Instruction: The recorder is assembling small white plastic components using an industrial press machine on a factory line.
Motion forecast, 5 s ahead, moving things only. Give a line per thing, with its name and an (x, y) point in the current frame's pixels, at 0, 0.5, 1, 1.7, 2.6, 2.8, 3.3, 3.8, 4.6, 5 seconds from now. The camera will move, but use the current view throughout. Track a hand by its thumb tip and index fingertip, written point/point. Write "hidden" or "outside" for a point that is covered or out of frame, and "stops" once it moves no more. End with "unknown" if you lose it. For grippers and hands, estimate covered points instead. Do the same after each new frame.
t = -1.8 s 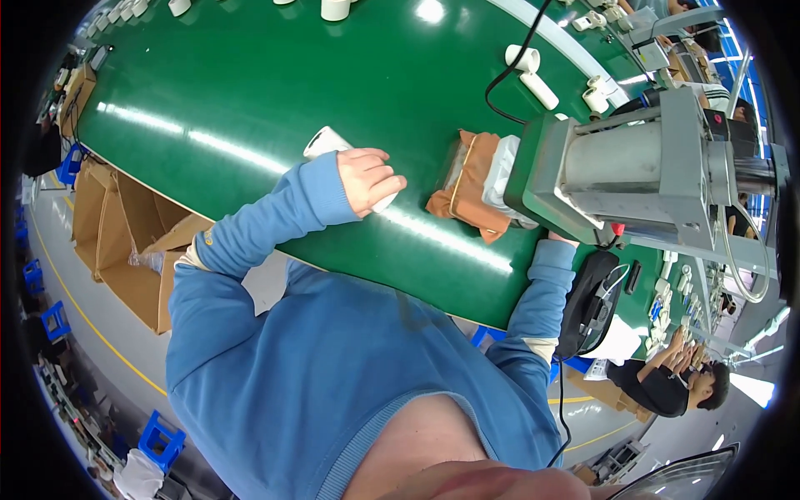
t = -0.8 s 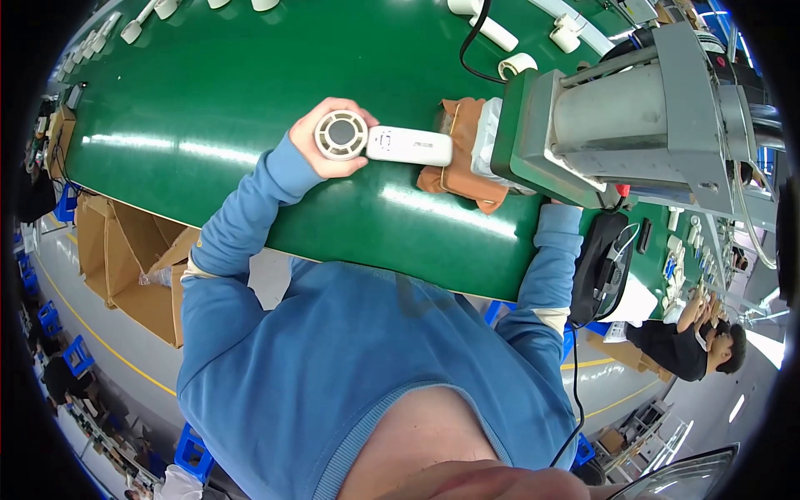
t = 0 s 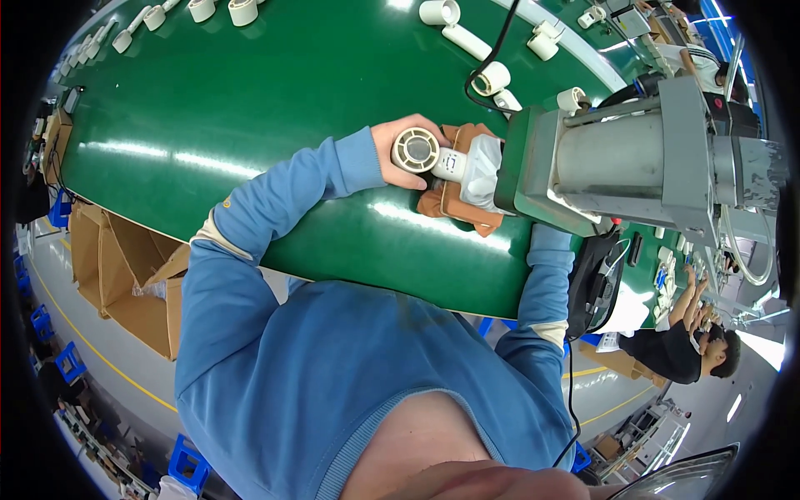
white handheld fan: (435, 157) outside outside stops
white handheld fan: (452, 27) (452, 27) (435, 22) (327, 143) (446, 157) (444, 159) outside outside stops
white handheld fan: (498, 87) (498, 87) (498, 87) (498, 87) (498, 87) (498, 87) (498, 87) (397, 32) (425, 154) (445, 155)
left hand: (419, 181)/(436, 142) (356, 7)/outside (414, 7)/outside (309, 162)/(305, 119) (416, 173)/(429, 132) (416, 177)/(436, 135) (334, 10)/outside (361, 32)/(381, 3) (395, 162)/(390, 117) (426, 171)/(431, 126)
right hand: (590, 187)/(573, 159) (584, 192)/(569, 167) (585, 200)/(574, 179) (600, 179)/(576, 149) (588, 184)/(574, 155) (591, 184)/(576, 156) (579, 193)/(568, 174) (570, 195)/(563, 179) unknown

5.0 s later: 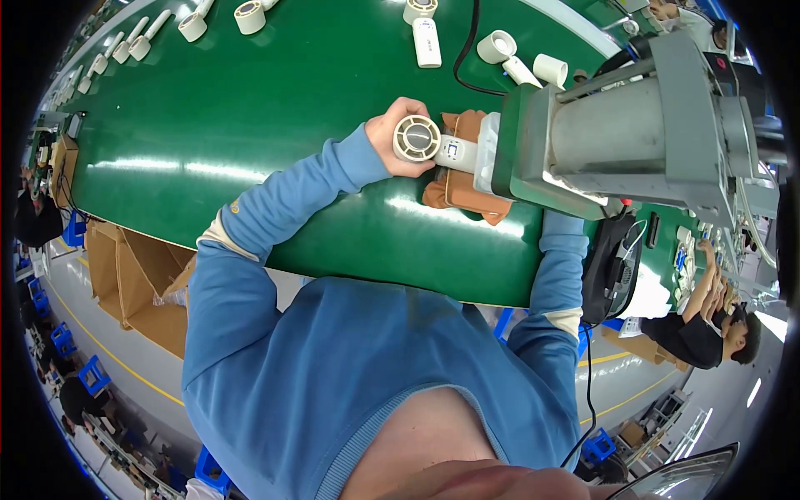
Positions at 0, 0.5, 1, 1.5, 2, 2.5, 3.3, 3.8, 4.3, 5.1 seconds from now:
white handheld fan: (435, 145) (369, 27) (149, 37) stops
white handheld fan: (424, 31) (424, 31) (424, 31) (348, 65) (424, 152) (426, 140) (188, 20) stops
white handheld fan: (506, 56) (506, 56) (506, 56) (506, 56) (506, 56) (506, 56) (506, 56) (337, 56) (411, 154) (370, 38)
left hand: (426, 165)/(425, 119) (383, 60)/(369, 26) (385, 9)/outside (339, 83)/(325, 46) (411, 164)/(407, 119) (431, 172)/(436, 125) outside (325, 74)/(323, 47) (397, 164)/(400, 118) (379, 64)/(365, 30)
right hand: (596, 167)/(579, 140) (557, 173)/(583, 161) (596, 191)/(582, 166) (607, 157)/(586, 124) (609, 162)/(583, 144) (597, 174)/(577, 147) (599, 178)/(585, 153) (601, 160)/(586, 132) (603, 156)/(580, 127) (600, 176)/(583, 149)

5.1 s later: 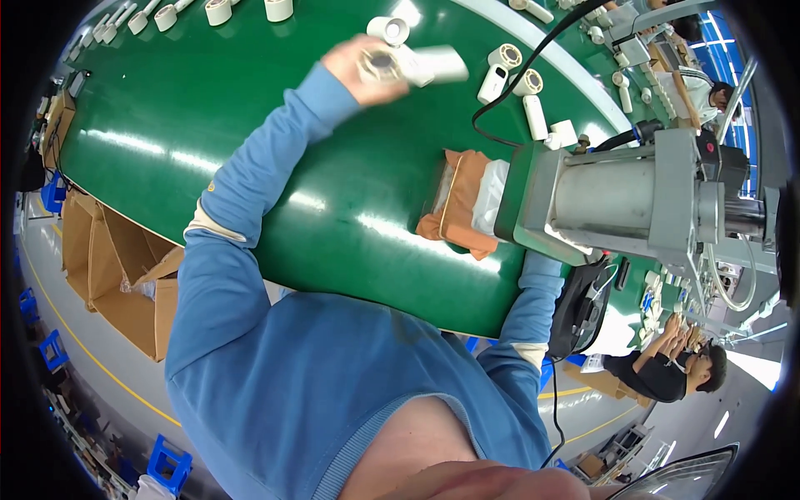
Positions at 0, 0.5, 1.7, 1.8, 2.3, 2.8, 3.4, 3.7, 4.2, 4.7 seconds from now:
white handheld fan: (406, 65) (212, 7) stops
white handheld fan: (390, 34) (390, 34) (389, 175) (423, 185) (440, 180) outside (284, 2) stops
white handheld fan: (531, 100) (531, 100) (531, 100) (531, 100) (531, 100) (531, 100) (433, 44) (385, 93) (440, 191) (439, 187)
left hand: (393, 86)/(387, 51) (402, 9)/outside (354, 172)/(358, 133) (384, 182)/(391, 141) (414, 202)/(432, 162) (350, 13)/(323, 0) (405, 30)/(439, 14) (355, 94)/(346, 62) (430, 192)/(428, 158) (423, 196)/(444, 150)
right hand: (580, 218)/(567, 191) (578, 223)/(567, 198) (584, 202)/(567, 173) (587, 203)/(570, 173) (573, 216)/(558, 190) (577, 231)/(568, 206) (576, 240)/(566, 218) (577, 216)/(552, 188) (583, 196)/(560, 168) (576, 203)/(558, 176)

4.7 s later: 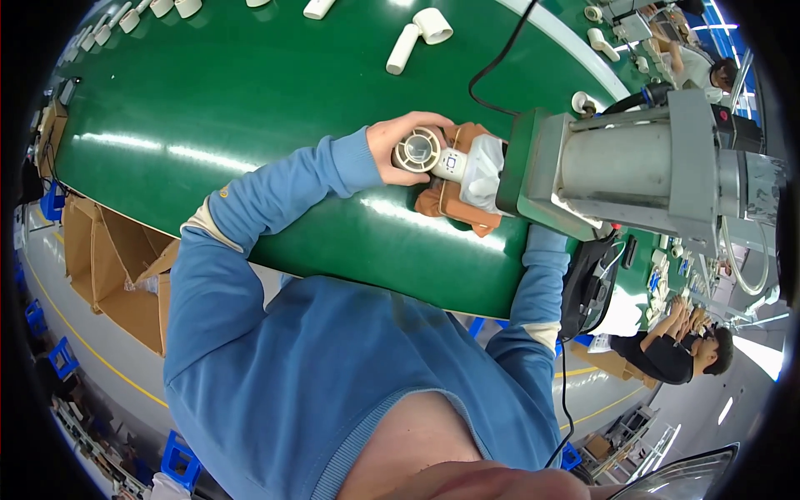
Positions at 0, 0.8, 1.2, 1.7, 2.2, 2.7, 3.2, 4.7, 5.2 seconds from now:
white handheld fan: (435, 157) (354, 1) stops
white handheld fan: (419, 37) (376, 19) (355, 127) (384, 129) (374, 118) (458, 166) (444, 166) outside outside
white handheld fan: hidden hidden (514, 57) (514, 57) (514, 57) (514, 57) (514, 57) (403, 80) (395, 126)
left hand: (421, 172)/(440, 123) (351, 46)/(364, 36) (368, 57)/(365, 47) (365, 125)/(372, 91) (342, 124)/(342, 89) (407, 152)/(426, 119) (407, 160)/(430, 133) (410, 97)/(416, 66) (384, 150)/(388, 107)
right hand: (579, 180)/(561, 153) (530, 187)/(541, 180) (548, 178)/(553, 179) (547, 179)/(552, 179) (549, 177)/(552, 176) (550, 180)/(554, 179) (546, 179)/(555, 172) (556, 186)/(558, 179) (554, 176)/(559, 173)

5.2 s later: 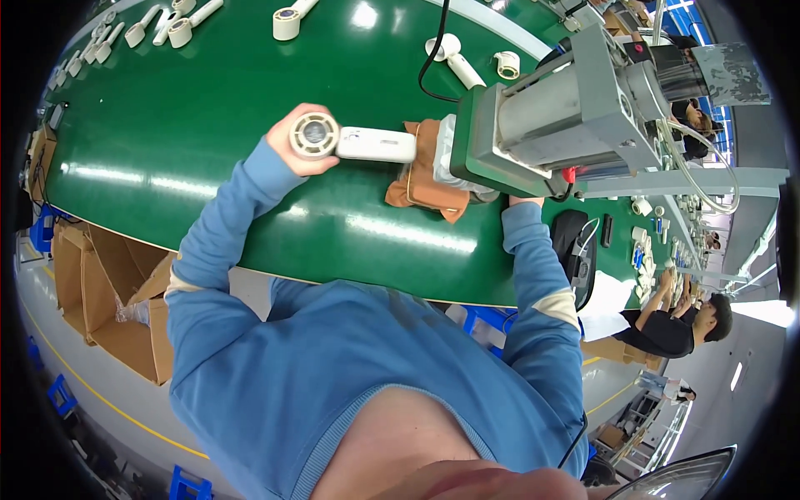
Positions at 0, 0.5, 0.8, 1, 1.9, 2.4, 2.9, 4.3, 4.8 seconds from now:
white handheld fan: (344, 140) (402, 151) (398, 147) (370, 35) (229, 18) stops
white handheld fan: (452, 60) (452, 60) (452, 60) (452, 60) (345, 46) (364, 140) (312, 139) (267, 34) (267, 34)
left hand: (329, 159)/(327, 116) (393, 171)/(400, 131) (376, 159)/(389, 129) (371, 57)/(358, 35) (351, 57)/(358, 46) (352, 156)/(359, 115) (342, 159)/(347, 113) (336, 60)/(344, 47) (343, 69)/(352, 53)
right hand: (514, 170)/(520, 166) (508, 171)/(521, 165) (507, 176)/(525, 168) (515, 174)/(529, 170) (522, 172)/(523, 175) (508, 174)/(517, 168) (471, 133)/(474, 134) (512, 173)/(521, 173) (509, 178)/(518, 175)

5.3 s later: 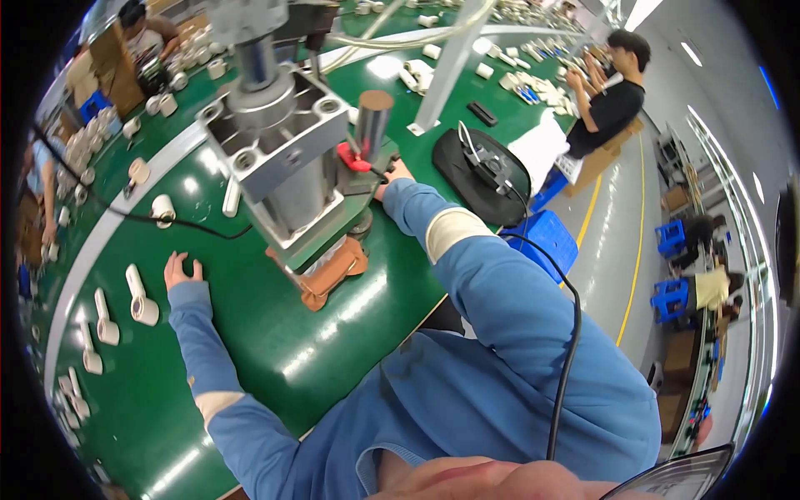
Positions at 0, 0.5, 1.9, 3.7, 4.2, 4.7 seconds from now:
white handheld fan: (232, 196) (232, 196) (233, 327) (282, 277) (217, 242) (153, 248)
left hand: (192, 270)/(183, 260) (194, 261)/(182, 257) (213, 280)/(216, 280) (293, 294)/(270, 262) (231, 265)/(209, 244) (184, 200)/(162, 193)
right hand: (367, 186)/(371, 177) (389, 153)/(377, 156) (362, 166)/(362, 149) (379, 144)/(353, 145) (418, 146)/(393, 143) (406, 150)/(379, 155)

